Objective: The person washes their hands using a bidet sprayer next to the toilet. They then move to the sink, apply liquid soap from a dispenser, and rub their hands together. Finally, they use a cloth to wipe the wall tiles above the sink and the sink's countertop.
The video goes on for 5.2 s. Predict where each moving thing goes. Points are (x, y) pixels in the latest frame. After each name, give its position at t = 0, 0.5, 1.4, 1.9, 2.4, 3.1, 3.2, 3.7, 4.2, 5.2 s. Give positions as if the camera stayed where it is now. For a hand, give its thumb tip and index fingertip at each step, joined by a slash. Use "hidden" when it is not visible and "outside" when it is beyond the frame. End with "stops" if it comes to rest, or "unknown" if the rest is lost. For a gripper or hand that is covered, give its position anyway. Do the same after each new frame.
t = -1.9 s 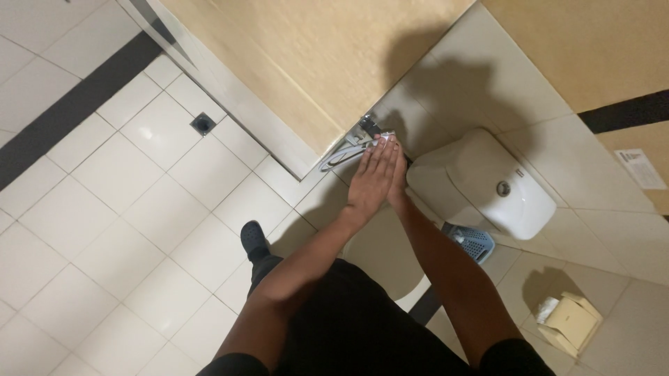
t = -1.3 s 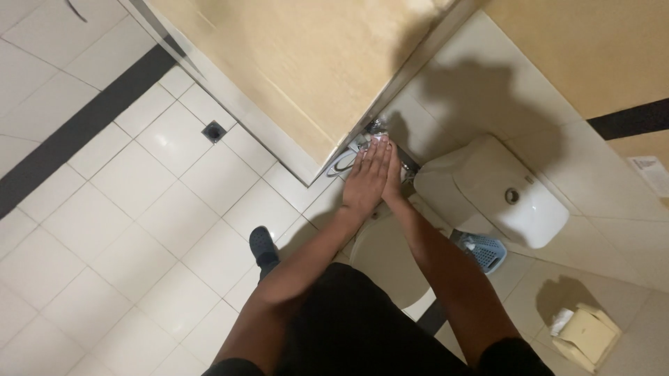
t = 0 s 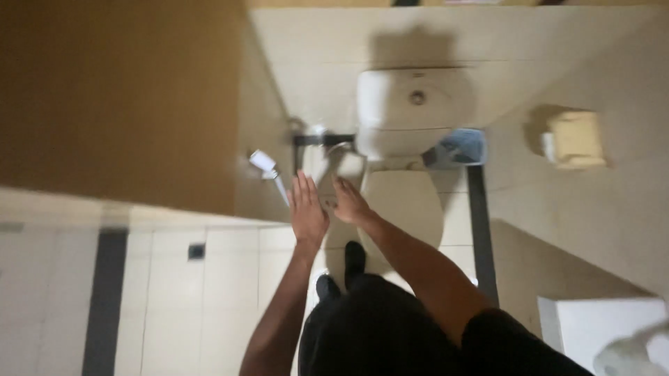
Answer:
left hand: (318, 208)/(307, 177) (386, 221)/(386, 195) (403, 165)/(402, 135) (418, 156)/(408, 117) (408, 145)/(403, 114) (400, 140)/(398, 114) (399, 138)/(398, 114) (396, 139)/(395, 115) (403, 155)/(397, 126) (396, 238)/(393, 209)
right hand: (326, 202)/(336, 173) (389, 219)/(401, 192) (402, 153)/(405, 133) (404, 143)/(413, 117) (403, 142)/(412, 113) (401, 142)/(406, 114) (401, 143)/(406, 115) (399, 143)/(404, 114) (400, 158)/(404, 120) (393, 229)/(394, 205)

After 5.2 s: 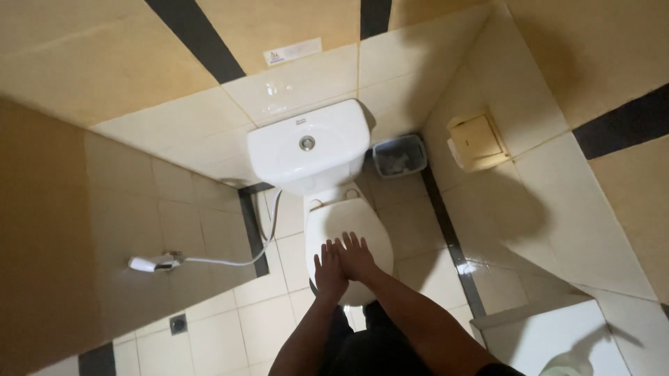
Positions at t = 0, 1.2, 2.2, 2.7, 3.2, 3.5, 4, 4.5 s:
left hand: (346, 273)/(336, 244) (370, 357)/(366, 324) outside outside outside outside outside outside
right hand: (341, 264)/(337, 238) (362, 340)/(369, 314) outside outside outside outside outside outside

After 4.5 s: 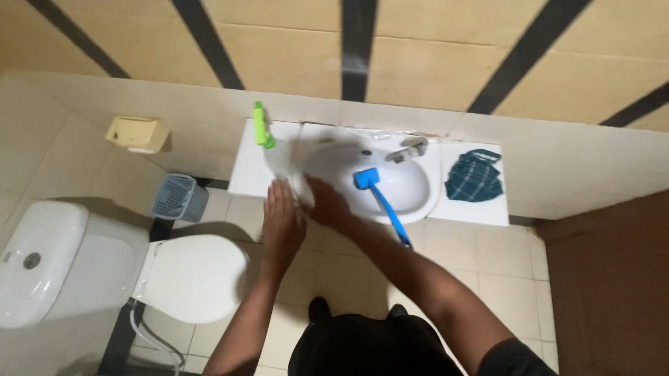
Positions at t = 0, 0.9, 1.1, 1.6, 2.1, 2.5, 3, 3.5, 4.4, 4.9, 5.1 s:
clear spray bottle with green trigger: (274, 151) (278, 141) (278, 140) (310, 149) (345, 161) (346, 164) (329, 158) (305, 151) (349, 149) (349, 156) (351, 155)
left hand: (298, 212)/(284, 184) (280, 144)/(280, 121) (284, 144)/(282, 120) (307, 154)/(311, 130) (330, 154)/(344, 130) (333, 155)/(344, 131) (314, 152)/(324, 126) (291, 145)/(296, 120) (337, 135)/(352, 107) (340, 135)/(349, 111) (341, 137)/(350, 114)
right hand: (302, 204)/(306, 173) (277, 159)/(285, 124) (275, 152)/(283, 122) (306, 152)/(308, 125) (337, 155)/(339, 128) (340, 155)/(342, 129) (322, 150)/(324, 121) (304, 146)/(300, 121) (343, 134)/(350, 109) (347, 140)/(352, 112) (349, 142)/(350, 118)

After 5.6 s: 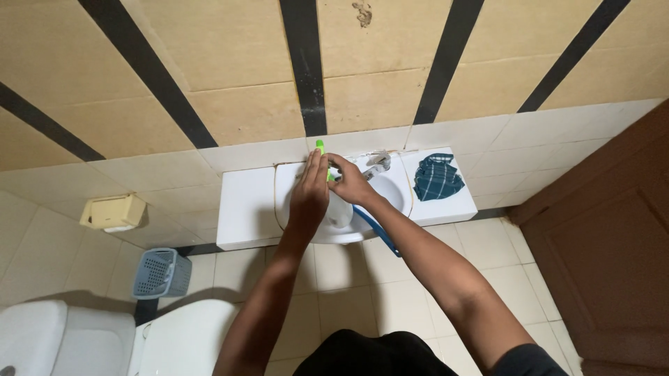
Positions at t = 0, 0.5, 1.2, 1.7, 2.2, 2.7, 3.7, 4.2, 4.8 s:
clear spray bottle with green trigger: (333, 193) (334, 194) (331, 185) (331, 180) (333, 190) (333, 199) (302, 213) (273, 217) (245, 217)
left hand: (321, 177)/(321, 154) (321, 178)/(321, 157) (317, 175)/(319, 150) (317, 173)/(318, 150) (318, 179)/(317, 155) (318, 186)/(317, 162) (277, 197)/(276, 179) (248, 203)/(247, 183) (227, 203)/(222, 184)
right hand: (327, 181)/(323, 154) (326, 184)/(323, 160) (321, 174)/(319, 147) (321, 171)/(318, 149) (324, 177)/(317, 154) (323, 186)/(317, 158) (285, 205)/(278, 177) (264, 207)/(257, 185) (234, 208)/(227, 182)

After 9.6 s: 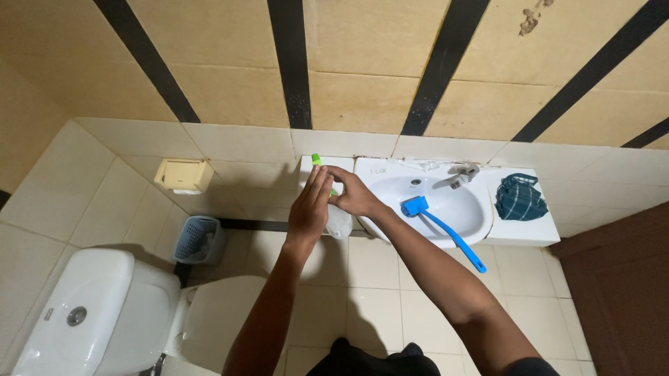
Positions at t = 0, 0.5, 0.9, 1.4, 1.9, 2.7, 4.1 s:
clear spray bottle with green trigger: (334, 206) (333, 199) (330, 191) (325, 188) stops
dark teal plaid cloth: (520, 197) (520, 197) (520, 197) (520, 197) (520, 197) (528, 189) (502, 186)
left hand: (321, 191)/(330, 176) (321, 192)/(329, 172) (319, 200)/(325, 174) (318, 195)/(318, 175) (354, 188)/(348, 166) (502, 222)/(505, 194) (489, 227)/(490, 202)
right hand: (323, 199)/(321, 168) (324, 191)/(325, 163) (325, 192)/(330, 165) (329, 194)/(326, 164) (353, 188)/(364, 159) (503, 208)/(529, 189) (507, 191)/(511, 181)

